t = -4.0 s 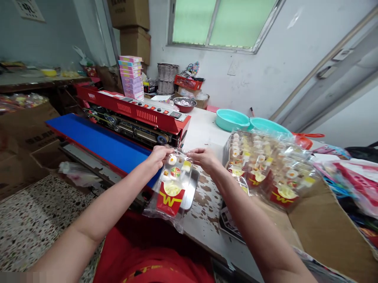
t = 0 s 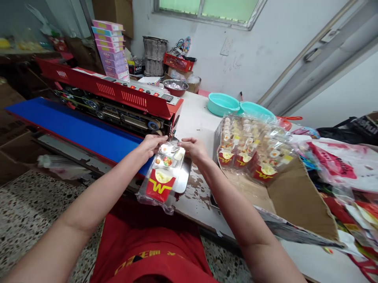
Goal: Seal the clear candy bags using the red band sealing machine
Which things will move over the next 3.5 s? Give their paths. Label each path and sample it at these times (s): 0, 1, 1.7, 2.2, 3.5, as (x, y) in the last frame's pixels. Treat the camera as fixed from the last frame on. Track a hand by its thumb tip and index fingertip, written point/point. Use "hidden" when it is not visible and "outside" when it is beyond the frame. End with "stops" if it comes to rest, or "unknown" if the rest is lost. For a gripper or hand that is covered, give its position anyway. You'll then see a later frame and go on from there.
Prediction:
clear candy bag with red fries print: (163, 175) (101, 138) hidden hidden hidden
clear candy bag with red fries print: (269, 164) (269, 164) (269, 164) (287, 164) (214, 165)
cardboard box of candy bags: (269, 177) (275, 181) (282, 183) (279, 181) (338, 208)
right hand: (177, 142)/(183, 140) (213, 179)/(221, 174) (267, 220)/(272, 226) (280, 166)/(310, 155) (215, 160)/(257, 119)

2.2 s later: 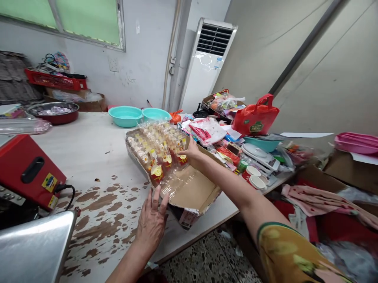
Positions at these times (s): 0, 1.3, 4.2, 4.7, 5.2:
clear candy bag with red fries print: (181, 150) (81, 218) hidden hidden hidden
cardboard box of candy bags: (174, 171) (166, 178) stops
left hand: (158, 211)/(169, 194) (73, 214)/(76, 192) outside unknown
right hand: (178, 155)/(188, 138) (64, 220)/(100, 141) unknown

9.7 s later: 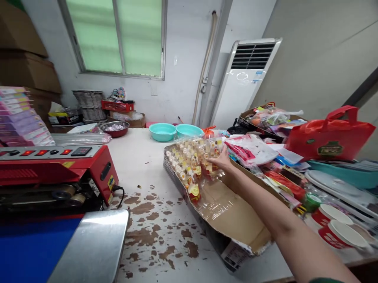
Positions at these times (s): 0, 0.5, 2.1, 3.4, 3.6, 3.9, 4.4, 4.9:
clear candy bag with red fries print: (215, 156) (102, 186) (62, 272) hidden hidden hidden hidden hidden
clear candy bag with red fries print: hidden hidden hidden (197, 173) (191, 156) (130, 175) (94, 250) (84, 252)
small burger-shaped candy: hidden hidden hidden hidden hidden (133, 174) (97, 224) (102, 229)
right hand: (206, 157)/(221, 144) (114, 192)/(142, 146) (98, 200)/(108, 191) (190, 189)/(198, 165) (190, 172)/(200, 142) (129, 206)/(147, 149) (109, 190)/(116, 175) (125, 210)/(128, 191)

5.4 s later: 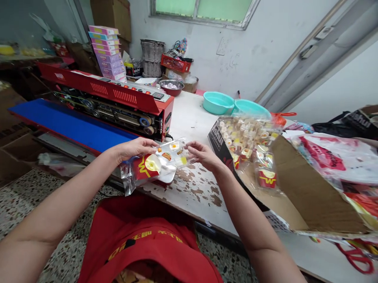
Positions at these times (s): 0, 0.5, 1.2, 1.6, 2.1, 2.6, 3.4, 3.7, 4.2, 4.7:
clear candy bag with red fries print: (157, 163) (156, 165) (143, 173) (147, 167) (143, 174) (147, 169) (160, 162) (159, 156) (155, 161) (159, 161)
small burger-shaped candy: (167, 156) (164, 159) (147, 173) (150, 166) (151, 175) (156, 168) (171, 157) (173, 150) stops
left hand: (159, 151)/(162, 148) (156, 153)/(160, 148) (137, 163)/(142, 156) (140, 159)/(142, 151) (145, 166)/(148, 159) (149, 161)/(148, 155) (146, 186)/(150, 153) (130, 178)/(133, 150) (124, 191)/(122, 158) (159, 176)/(160, 155)
right hand: (187, 150)/(187, 147) (192, 155)/(181, 153) (178, 187)/(169, 173) (183, 168)/(176, 167) (174, 179)/(174, 182) (189, 162)/(188, 160) (180, 153)/(187, 155) (181, 147)/(187, 148) (180, 145)/(183, 145) (173, 150)/(174, 151)

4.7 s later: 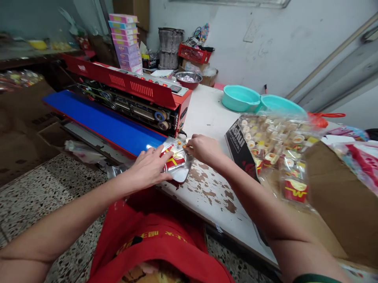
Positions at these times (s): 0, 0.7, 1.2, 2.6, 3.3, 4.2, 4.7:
clear candy bag with red fries print: (171, 158) (168, 161) (165, 163) (165, 163) (165, 163) (167, 160) (167, 159)
small burger-shaped candy: (185, 147) (181, 147) (175, 146) (165, 141) (172, 144) (190, 146) (187, 146)
left hand: (171, 175)/(173, 152) (187, 147)/(183, 149) (179, 144)/(175, 144) (169, 136)/(165, 138) (178, 151)/(172, 150) (156, 153)/(156, 149) (154, 154)/(154, 151)
right hand: (187, 148)/(188, 150) (185, 153)/(182, 154) (185, 156)/(170, 155) (168, 140)/(169, 148) (174, 141)/(175, 149) (191, 144)/(195, 146) (188, 141)/(192, 134)

